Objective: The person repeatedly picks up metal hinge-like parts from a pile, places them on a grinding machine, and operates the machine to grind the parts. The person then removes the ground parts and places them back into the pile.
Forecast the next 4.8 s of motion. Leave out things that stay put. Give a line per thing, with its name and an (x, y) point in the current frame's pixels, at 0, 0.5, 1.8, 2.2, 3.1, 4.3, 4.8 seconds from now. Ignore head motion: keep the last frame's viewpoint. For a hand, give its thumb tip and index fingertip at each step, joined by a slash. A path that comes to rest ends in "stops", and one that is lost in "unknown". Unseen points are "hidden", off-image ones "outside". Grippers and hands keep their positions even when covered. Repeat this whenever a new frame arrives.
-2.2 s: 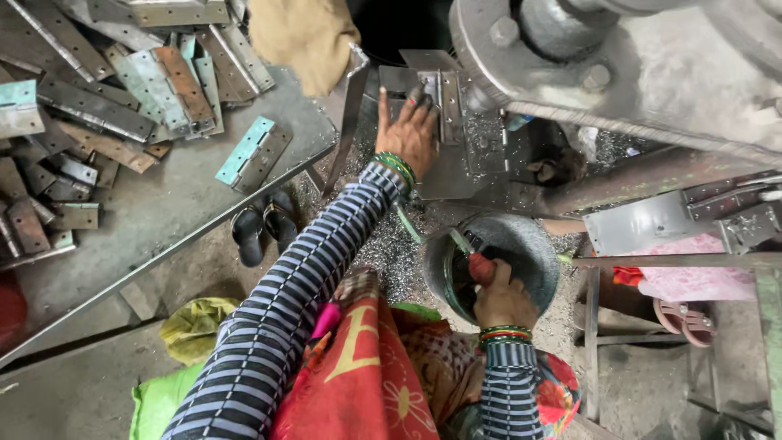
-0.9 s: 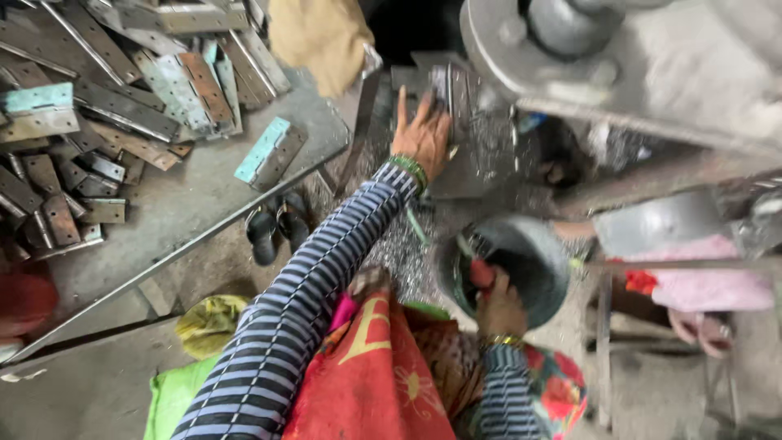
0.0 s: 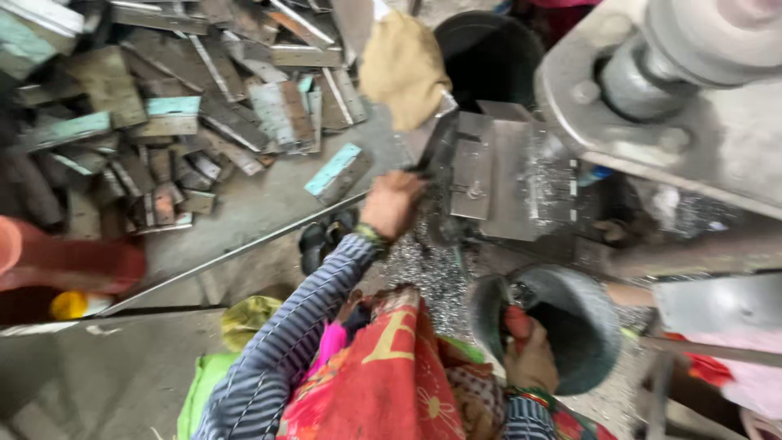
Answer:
turquoise and brown hinge: (338, 174) (351, 162) (305, 186) (284, 177) (306, 180) (511, 205) (513, 206)
left hand: (419, 202)/(425, 181) (348, 176)/(329, 144) (311, 196)/(311, 158) (274, 197)/(261, 167) (314, 182)/(289, 146) (493, 258)/(521, 230) (514, 245)/(507, 201)

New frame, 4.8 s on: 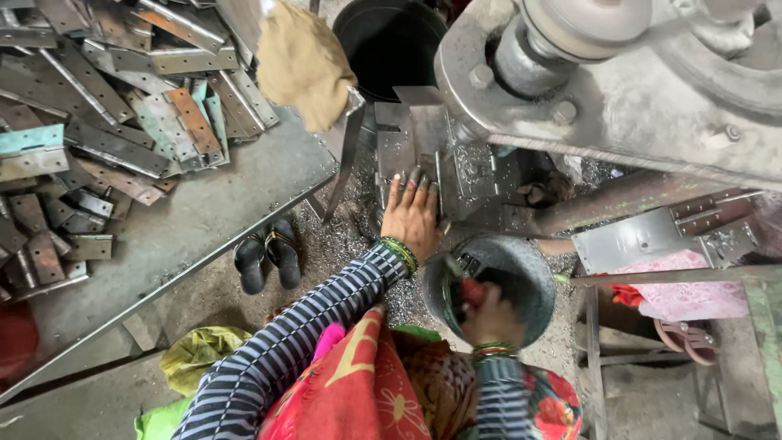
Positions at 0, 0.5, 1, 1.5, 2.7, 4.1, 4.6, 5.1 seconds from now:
turquoise and brown hinge: (437, 186) (433, 169) (433, 157) (431, 140) (451, 185) (435, 186) (434, 173) (433, 161)
left hand: (446, 222)/(432, 180) (431, 207)/(426, 172) (431, 190)/(429, 164) (424, 171)/(430, 143) (450, 202)/(450, 185) (446, 232)/(428, 179) (444, 216)/(428, 173) (436, 207)/(427, 170)

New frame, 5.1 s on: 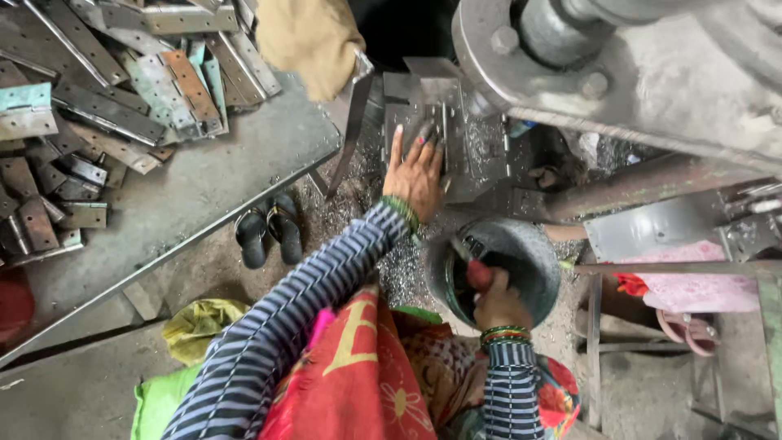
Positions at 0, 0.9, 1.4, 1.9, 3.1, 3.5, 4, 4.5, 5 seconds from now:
turquoise and brown hinge: (442, 137) (441, 101) (439, 105) (439, 105) hidden hidden hidden hidden hidden
orange and pale blue hinge: (177, 89) (177, 89) (177, 89) (177, 89) (160, 74) (165, 81) (153, 82) (274, 153) (446, 168)
left hand: (443, 186)/(437, 146) (433, 136)/(440, 108) (430, 156)/(438, 128) (433, 160)/(438, 130) (199, 80)/(180, 46) (204, 114)/(194, 111) (198, 105)/(150, 95) (265, 161)/(263, 138) (454, 227)/(445, 177)

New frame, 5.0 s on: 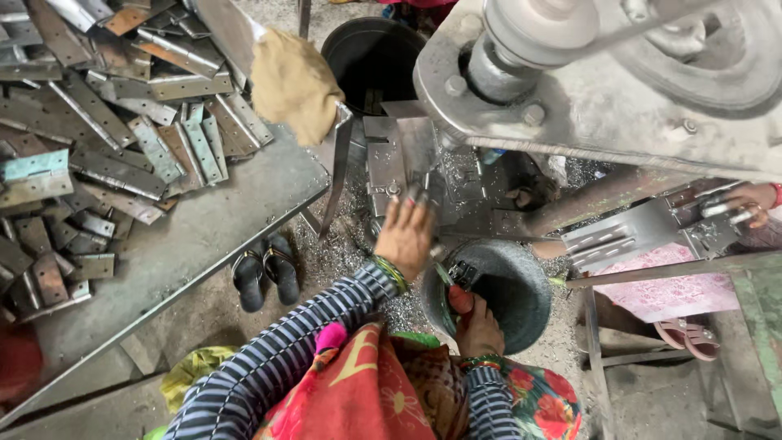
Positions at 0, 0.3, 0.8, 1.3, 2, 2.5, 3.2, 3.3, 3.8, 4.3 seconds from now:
machine lever with red handle: (459, 298) (472, 291) (473, 292) (474, 290) (463, 300) (472, 295) (473, 272) (474, 271) (470, 284) (472, 288)
orange and pale blue hinge: (426, 198) (426, 194) (420, 180) (422, 170) (422, 161) (417, 145) (426, 202) (433, 219) (422, 163) (418, 191)
left hand: (440, 252)/(427, 207) (427, 223)/(420, 187) (423, 219)/(416, 183) (417, 203)/(417, 173) (419, 194)/(421, 166) (409, 169)/(415, 143) (432, 237)/(426, 198) (422, 231)/(434, 208) (450, 192)/(436, 167) (440, 230)/(420, 191)
right hand: (459, 317)/(475, 294) (473, 312)/(491, 292) (480, 315)/(492, 289) (480, 314)/(492, 290) (465, 317)/(483, 295) (474, 320)/(486, 291) (458, 263)/(469, 242) (461, 262)/(472, 242) (474, 299)/(485, 280) (471, 309)/(491, 279)

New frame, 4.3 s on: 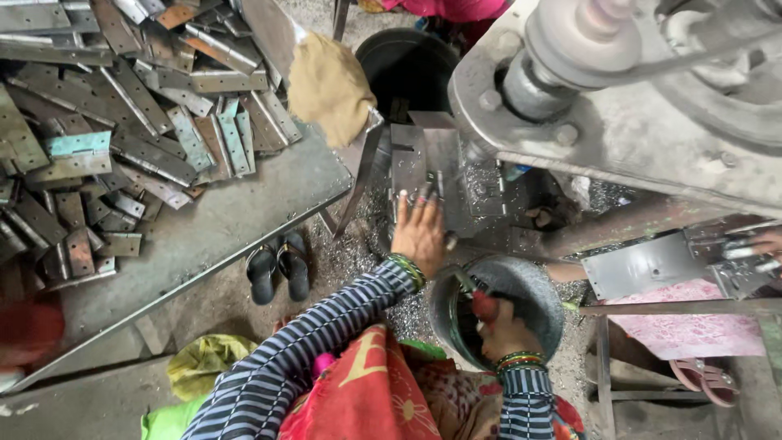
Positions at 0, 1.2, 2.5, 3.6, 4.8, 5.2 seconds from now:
machine lever with red handle: (484, 306) (485, 309) (471, 319) (483, 309) (477, 311) (473, 314)
orange and pale blue hinge: (439, 202) (443, 189) (442, 152) (418, 99) hidden hidden
grey steel hinge: hidden hidden hidden hidden (202, 170) (367, 204)
rusty hinge with turquoise leaf: (224, 145) (224, 145) (224, 145) (224, 145) (234, 191) (233, 191)
left hand: (457, 243)/(440, 203) (442, 226)/(438, 193) (434, 183)/(440, 159) (445, 195)/(435, 163) (219, 195)/(203, 178) (348, 211)/(356, 195)
right hand: (481, 327)/(504, 298) (488, 335)/(504, 314) (468, 334)/(487, 308) (479, 327)/(494, 297) (473, 336)/(492, 307) (469, 337)/(487, 310)

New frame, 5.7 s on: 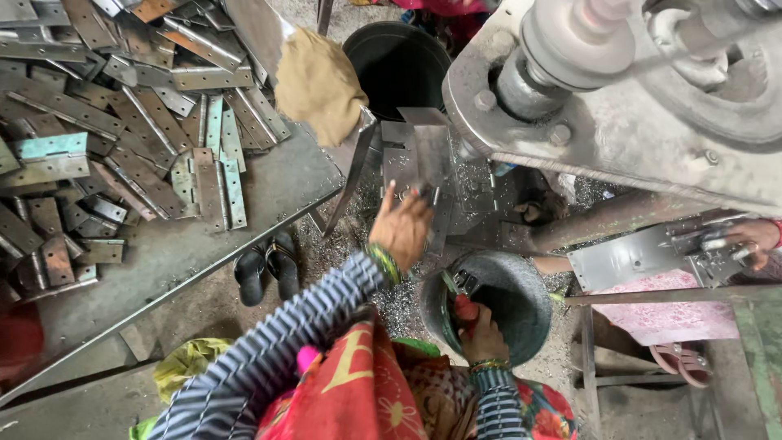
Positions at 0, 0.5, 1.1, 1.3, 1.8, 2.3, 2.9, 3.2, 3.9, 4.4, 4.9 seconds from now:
grey steel hinge: (434, 214) (438, 202) (436, 187) (432, 187) (433, 180) (433, 166) (433, 162) (441, 238) (454, 224) (439, 199) (420, 225)
left hand: (420, 242)/(428, 209) (436, 243)/(430, 203) (439, 219)/(432, 186) (429, 221)/(427, 188) (436, 215)/(428, 182) (438, 196)/(429, 167) (440, 201)/(429, 159) (422, 255)/(437, 235) (445, 259)/(441, 209) (428, 213)/(429, 209) (412, 237)/(428, 223)
right hand: (461, 329)/(480, 303) (452, 331)/(471, 304) (462, 327)/(482, 304) (480, 330)/(495, 304) (475, 331)/(491, 309) (468, 332)/(485, 302) (475, 333)/(488, 304) (471, 329)/(488, 301) (469, 328)/(485, 303) stops

